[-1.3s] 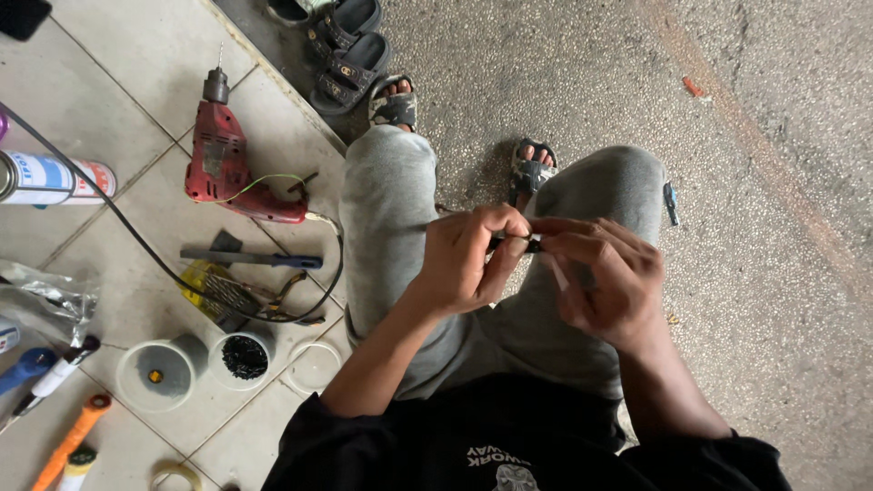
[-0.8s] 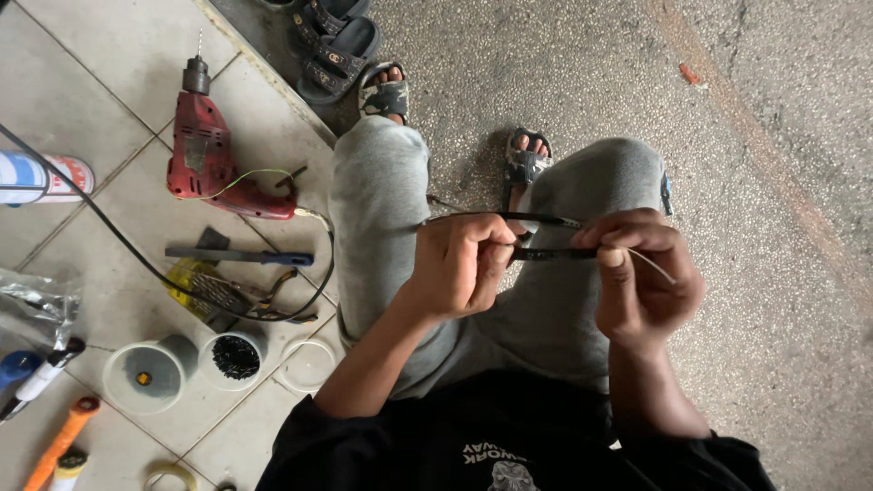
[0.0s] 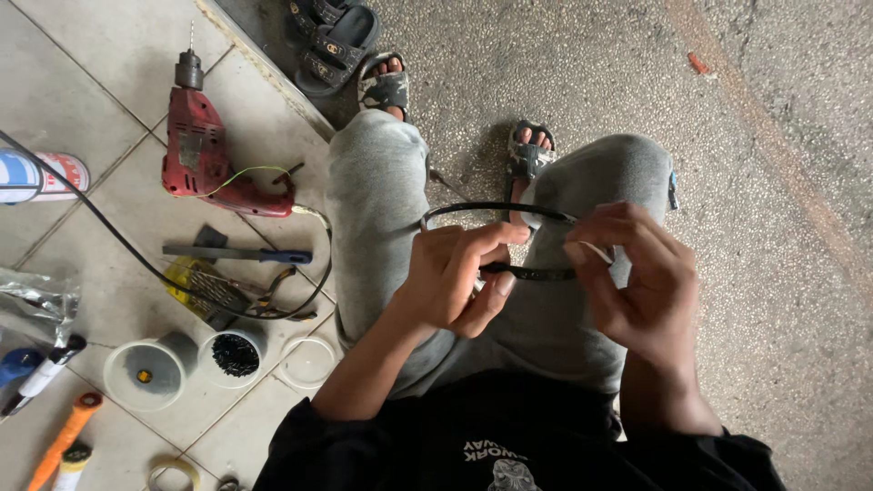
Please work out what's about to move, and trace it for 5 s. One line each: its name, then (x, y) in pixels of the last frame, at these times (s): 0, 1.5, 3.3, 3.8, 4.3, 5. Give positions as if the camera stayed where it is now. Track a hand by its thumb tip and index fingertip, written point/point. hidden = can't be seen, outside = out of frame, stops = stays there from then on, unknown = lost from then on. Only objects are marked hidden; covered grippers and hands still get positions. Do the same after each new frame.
black and orange unstrung badminton racket: (507, 240) (356, 350) (519, 99) (327, 147) outside outside
small clear round lid: (308, 363) (308, 363) (225, 363) (210, 407) stops
left hand: (509, 275)/(520, 221) (368, 346)/(334, 319) (264, 346)/(225, 373) outside outside outside
right hand: (569, 239)/(571, 244) (352, 361)/(317, 336) (582, 95)/(562, 80) (441, 73)/(457, 84) outside unknown

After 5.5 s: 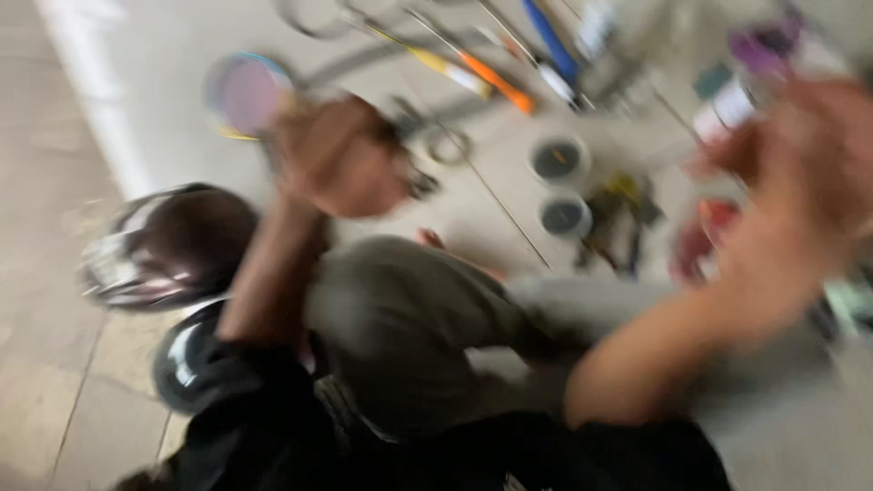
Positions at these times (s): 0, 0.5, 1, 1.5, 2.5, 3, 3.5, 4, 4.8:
black and orange unstrung badminton racket: (396, 89) (364, 33) (389, 49) (432, 94) (430, 92) (400, 90) (389, 89) (375, 95) (357, 120)
small clear tub of black grommets: (563, 218) (562, 224) (501, 155) stops
small clear round lid: (563, 215) (562, 219) (501, 154) stops
large clear tub of black grommets: (558, 162) (558, 162) (567, 143) (548, 166) stops
clear round lid with yellow sticker: (558, 160) (558, 160) (568, 141) (568, 154) (551, 176) (553, 174) (541, 195) (531, 229) (531, 229)
left hand: (391, 159)/(382, 154) (353, 47)/(350, 71) (427, 111)/(418, 117) (469, 144)/(465, 155) (454, 143)/(457, 150) (424, 135)/(430, 143) (414, 141)/(417, 146) (394, 150)/(396, 155) (380, 187)/(382, 194)
right hand: (736, 172)/(731, 142) (571, 208)/(588, 231) (537, 155)/(541, 181) (584, 152)/(619, 142) (544, 124)/(565, 147) (562, 119)/(573, 147) (525, 165)/(537, 163) (548, 173)/(555, 167) (564, 151)/(563, 162)

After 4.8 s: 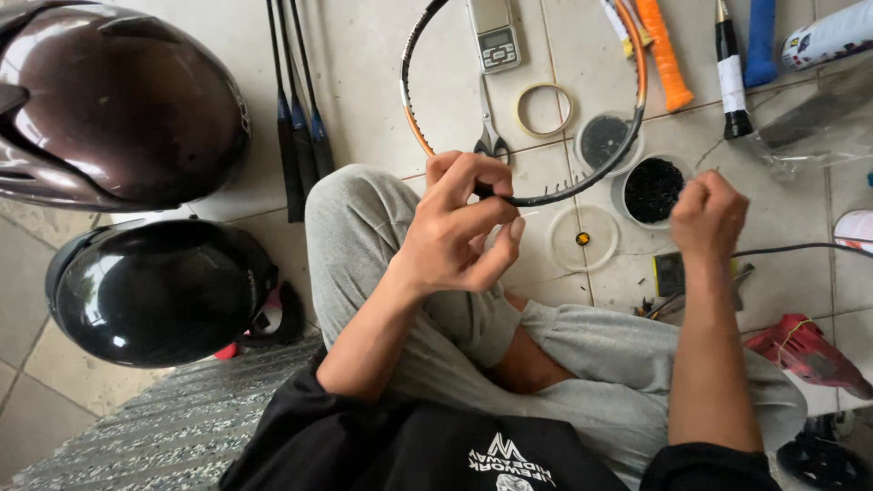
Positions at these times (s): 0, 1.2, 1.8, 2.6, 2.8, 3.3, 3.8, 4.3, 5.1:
black and orange unstrung badminton racket: (524, 79) (532, 93) (535, 93) (539, 97) (537, 97) (536, 98) (537, 99) (550, 101) (549, 105)
short piece of white string: hidden (538, 243) (540, 241) (545, 241) (544, 240) (545, 240) (548, 241) (561, 238) hidden
left hand: (512, 218)/(508, 228) (540, 257)/(525, 266) (544, 254)/(526, 270) (548, 253)/(531, 271) (548, 250)/(529, 270) (548, 251)/(530, 268) (553, 248)/(529, 265) (569, 254)/(530, 256) (567, 243)/(530, 247)
right hand: (697, 188)/(685, 199) (613, 245)/(611, 242) (636, 250)/(622, 226) (584, 249)/(581, 234) (582, 248)/(578, 235) (581, 246)/(577, 232) (578, 246)/(577, 233) (587, 230)/(592, 222) (588, 238)/(596, 231)

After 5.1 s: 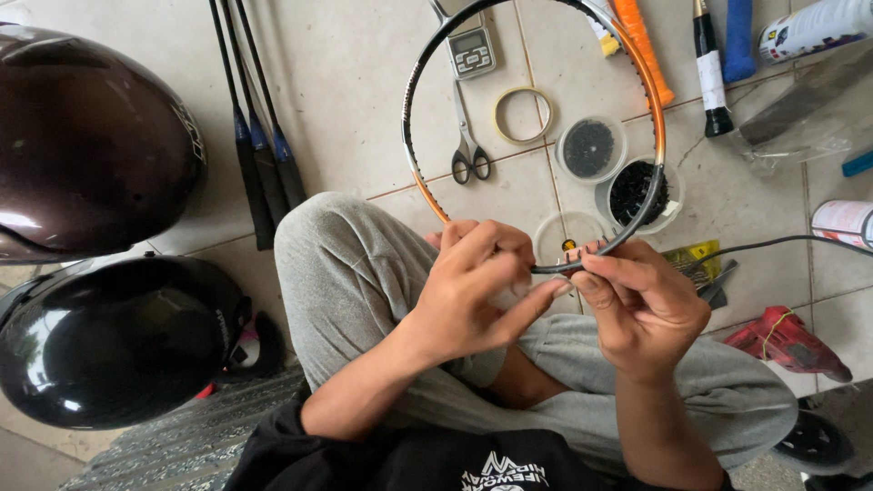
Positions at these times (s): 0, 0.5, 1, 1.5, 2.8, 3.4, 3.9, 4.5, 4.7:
black and orange unstrung badminton racket: (533, 131) (536, 128) (542, 127) (540, 129) (544, 132) (539, 127) (533, 129) (549, 121) (547, 120)
left hand: (561, 285)/(522, 290) (560, 277)/(552, 262) (558, 281)/(554, 263) (555, 281)/(555, 267) (551, 283)/(558, 280) (558, 281)/(560, 268) (555, 277)/(554, 275) (562, 269)/(569, 255) (573, 270)/(561, 254)
right hand: (580, 269)/(589, 262) (609, 283)/(615, 268) (563, 296)/(578, 288) (563, 295)/(577, 286) (562, 281)/(575, 274) (574, 285)/(580, 278) (571, 282)/(574, 277) (572, 267)/(581, 274) (600, 271)/(591, 275)

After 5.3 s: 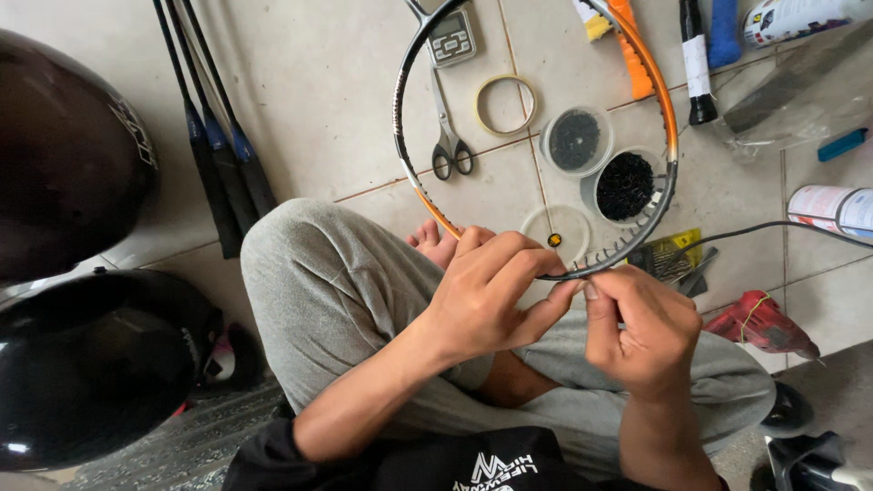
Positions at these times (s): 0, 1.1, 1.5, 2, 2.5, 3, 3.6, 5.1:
black and orange unstrung badminton racket: (535, 125) (536, 115) (543, 109) (560, 92) (565, 93) (574, 96) (577, 100) (580, 109)
tiny black grommet: hidden hidden hidden hidden (630, 278) (597, 284) (581, 282) hidden
left hand: (570, 278)/(562, 272) (568, 274)/(560, 260) (555, 247)/(565, 247) (571, 242)/(553, 243) (572, 251)/(564, 254) (585, 281)/(593, 276) (568, 278)/(574, 283) (581, 280)/(583, 278)
right hand: (595, 270)/(581, 292) (663, 250)/(642, 245) (625, 193)/(624, 190) (669, 219)/(670, 212) (640, 280)/(642, 276) (603, 288)/(601, 284) (617, 262)/(616, 264) (598, 260)/(619, 275)

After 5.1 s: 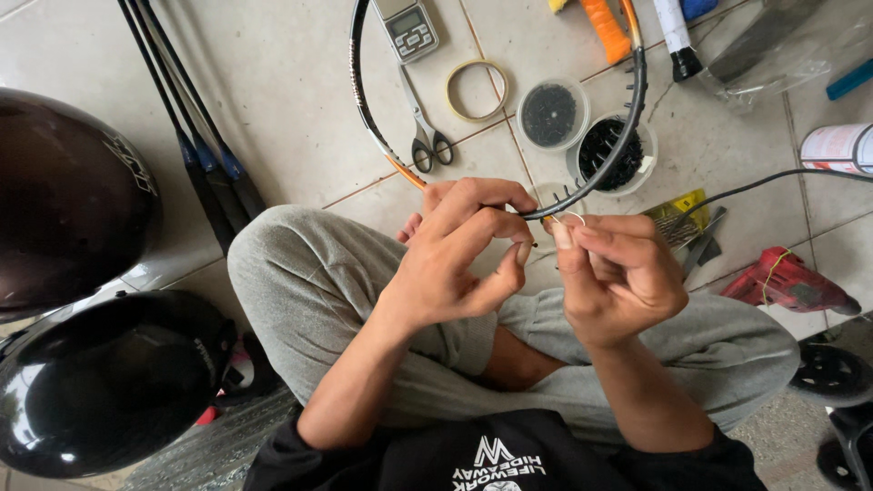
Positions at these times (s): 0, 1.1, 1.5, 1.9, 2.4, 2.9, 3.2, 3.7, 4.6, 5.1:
tiny black grommet: hidden hidden (589, 234) (566, 233) (555, 229) (552, 228) hidden hidden hidden hidden
left hand: (526, 245)/(529, 243) (525, 244)/(531, 239) (519, 221)/(540, 193) (521, 220)/(544, 203) (512, 220)/(543, 208) (511, 222)/(543, 211) (516, 225)/(545, 213) (523, 229)/(546, 223) (524, 242)/(533, 234) (520, 243)/(526, 246)
right hand: (557, 226)/(578, 238) (547, 244)/(581, 232) (601, 236)/(636, 223) (573, 249)/(625, 223) (558, 245)/(620, 230) (553, 239)/(604, 227) (556, 238)/(608, 225) (552, 233)/(560, 226) (556, 244)/(563, 238) (553, 247)/(561, 245)

